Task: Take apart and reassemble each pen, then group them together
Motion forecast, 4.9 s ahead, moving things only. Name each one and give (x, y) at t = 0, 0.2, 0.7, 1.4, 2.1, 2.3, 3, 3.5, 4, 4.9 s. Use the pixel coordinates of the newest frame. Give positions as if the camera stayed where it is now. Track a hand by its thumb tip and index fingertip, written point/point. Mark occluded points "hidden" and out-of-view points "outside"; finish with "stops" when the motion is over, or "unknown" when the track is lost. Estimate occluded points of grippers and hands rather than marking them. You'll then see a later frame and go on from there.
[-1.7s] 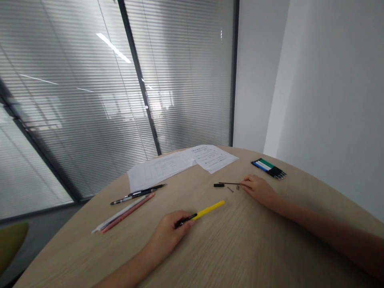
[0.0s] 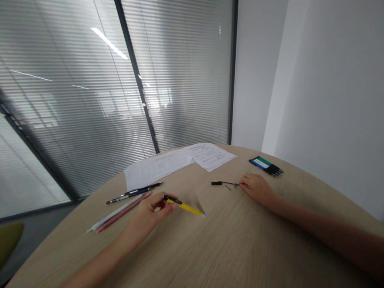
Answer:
yellow pen barrel with black clip: (184, 206) (183, 203) (185, 202) (190, 206) (191, 207) (189, 206) (194, 211) (195, 212) (189, 202) (187, 203)
small white plastic pen insert: (203, 215) (205, 218) (205, 218) (211, 208) (216, 202) (216, 199) (219, 200) hidden hidden hidden
left hand: (176, 205)/(179, 202) (174, 201)/(177, 198) (176, 201)/(177, 200) (182, 209)/(182, 207) (183, 209)/(183, 210) (183, 209)/(183, 209) (188, 218)/(188, 216) (188, 219)/(192, 223) (186, 214)/(189, 217) (180, 212)/(183, 211)
right hand: (242, 184)/(241, 187) (242, 183)/(239, 183) (230, 203)/(224, 204) (216, 208)/(214, 209) (219, 201)/(217, 203) (220, 199)/(218, 201) (221, 199)/(217, 199) (222, 199)/(218, 200) (223, 196)/(218, 188) unknown

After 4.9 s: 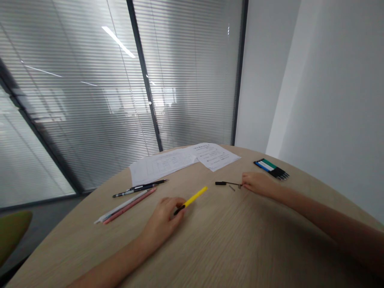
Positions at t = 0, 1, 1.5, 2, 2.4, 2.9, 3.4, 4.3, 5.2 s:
yellow pen barrel with black clip: (191, 201) (190, 198) (191, 198) (194, 199) (198, 206) (192, 201) (192, 202) (191, 200) (194, 200)
thin black ink refill: hidden (224, 194) (224, 194) (224, 194) (222, 201) (212, 185) (213, 195) (211, 195) hidden
black rubber pen grip: (220, 183) (220, 183) (220, 183) (220, 183) (220, 183) (220, 183) (220, 183) (223, 182) (220, 192)
left hand: (184, 209)/(187, 208) (176, 205)/(180, 203) (177, 205)/(181, 202) (179, 205)/(183, 203) (185, 212)/(189, 209) (185, 209)/(189, 206) (182, 207)/(186, 205) (181, 206)/(184, 205) (183, 208)/(186, 207)

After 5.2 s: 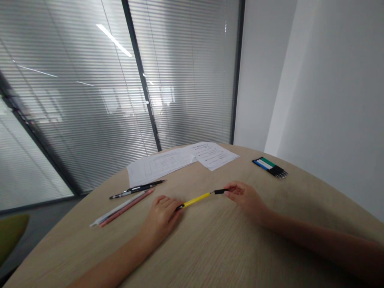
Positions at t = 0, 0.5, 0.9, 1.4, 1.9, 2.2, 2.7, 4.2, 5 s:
yellow pen barrel with black clip: (193, 201) (196, 204) (197, 206) (201, 220) (194, 207) (194, 207) (194, 205) (195, 206) (198, 211)
black rubber pen grip: (219, 192) (218, 196) (217, 200) (213, 217) (205, 202) (205, 203) (205, 202) (206, 203) (210, 208)
small metal pen spring: (229, 186) (229, 186) (229, 186) (229, 186) (229, 186) (229, 187) (221, 197) (220, 200) (221, 205)
left hand: (181, 209)/(185, 207) (183, 211)/(187, 208) (184, 213)/(188, 209) (192, 224)/(198, 221) (184, 212)/(188, 209) (183, 211)/(187, 208) (182, 210)/(187, 208) (183, 211)/(187, 208) (187, 216)/(193, 213)
right hand: (224, 194)/(223, 191) (223, 198)/(221, 195) (221, 202)/(220, 199) (220, 220)/(219, 217) (232, 187)/(234, 190) (232, 188)/(236, 193) (227, 198)/(226, 199) (226, 201)/(228, 203) (226, 207)/(228, 208)

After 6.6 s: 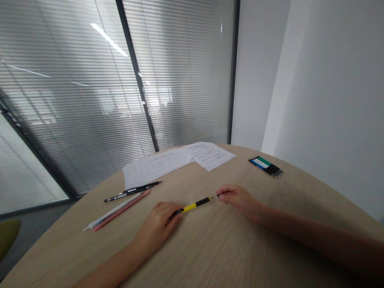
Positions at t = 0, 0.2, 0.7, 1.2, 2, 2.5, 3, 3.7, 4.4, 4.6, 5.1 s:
yellow pen barrel with black clip: (191, 207) (193, 209) (194, 211) (194, 210) (197, 214) (196, 211) (196, 213) (198, 218) (197, 215) (197, 214) (197, 211)
black rubber pen grip: (203, 202) (205, 205) (206, 206) (206, 205) (209, 211) (208, 207) (208, 207) (211, 212) (212, 210) (212, 209) (212, 206)
metal cone pen tip: (219, 195) (218, 199) (216, 202) (216, 201) (219, 207) (218, 204) (217, 203) (220, 208) (221, 208) (221, 207) (222, 204)
left hand: (181, 213)/(186, 210) (182, 215)/(187, 212) (183, 217)/(189, 213) (184, 217)/(189, 213) (184, 222)/(190, 215) (183, 217)/(190, 212) (184, 222)/(191, 215) (187, 225)/(194, 221) (184, 222)/(187, 216) (186, 221)/(188, 220) (188, 215)/(190, 212)
right hand: (219, 197)/(217, 195) (218, 202)/(217, 198) (217, 205)/(215, 203) (216, 205)/(216, 202) (215, 201)/(224, 215) (216, 201)/(219, 213) (217, 204)/(216, 207) (217, 202)/(225, 216) (217, 201)/(226, 218) (216, 200)/(226, 218) (217, 198)/(226, 215)

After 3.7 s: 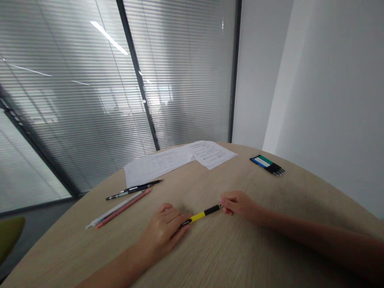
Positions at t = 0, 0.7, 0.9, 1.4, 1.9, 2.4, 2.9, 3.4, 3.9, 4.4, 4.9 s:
yellow pen barrel with black clip: (199, 216) (198, 213) (197, 213) (198, 210) (197, 211) (198, 211) (196, 208) (196, 205) stops
black rubber pen grip: (212, 210) (213, 209) (213, 208) (213, 205) (212, 208) (212, 207) (213, 205) (213, 203) stops
metal cone pen tip: (221, 206) (222, 206) (222, 205) (223, 203) (222, 206) (222, 205) (222, 204) (223, 202) (223, 202) (224, 199) (223, 198)
left hand: (188, 223)/(194, 219) (184, 220)/(188, 214) (187, 219)/(189, 218) (188, 213)/(191, 210) (186, 218)/(193, 215) (184, 209)/(186, 209) (187, 211)/(188, 209) (185, 212)/(185, 201) (187, 213)/(184, 208) (183, 203)/(186, 206) (184, 212)/(184, 200)
right hand: (217, 200)/(225, 214) (218, 199)/(226, 216) (217, 198)/(227, 217) (217, 196)/(227, 213) (217, 199)/(226, 216) (217, 199)/(226, 215) (219, 198)/(226, 214) (217, 196)/(226, 213) (218, 196)/(227, 213) (219, 193)/(227, 210) (219, 191)/(227, 209)

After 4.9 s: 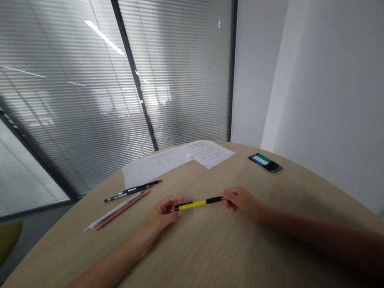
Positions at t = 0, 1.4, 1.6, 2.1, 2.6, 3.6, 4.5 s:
left hand: (184, 212)/(183, 200) (184, 207)/(182, 205) (184, 209)/(182, 205) (185, 206)/(187, 207) (187, 215)/(187, 211) (182, 210)/(181, 197) (183, 207)/(184, 202)

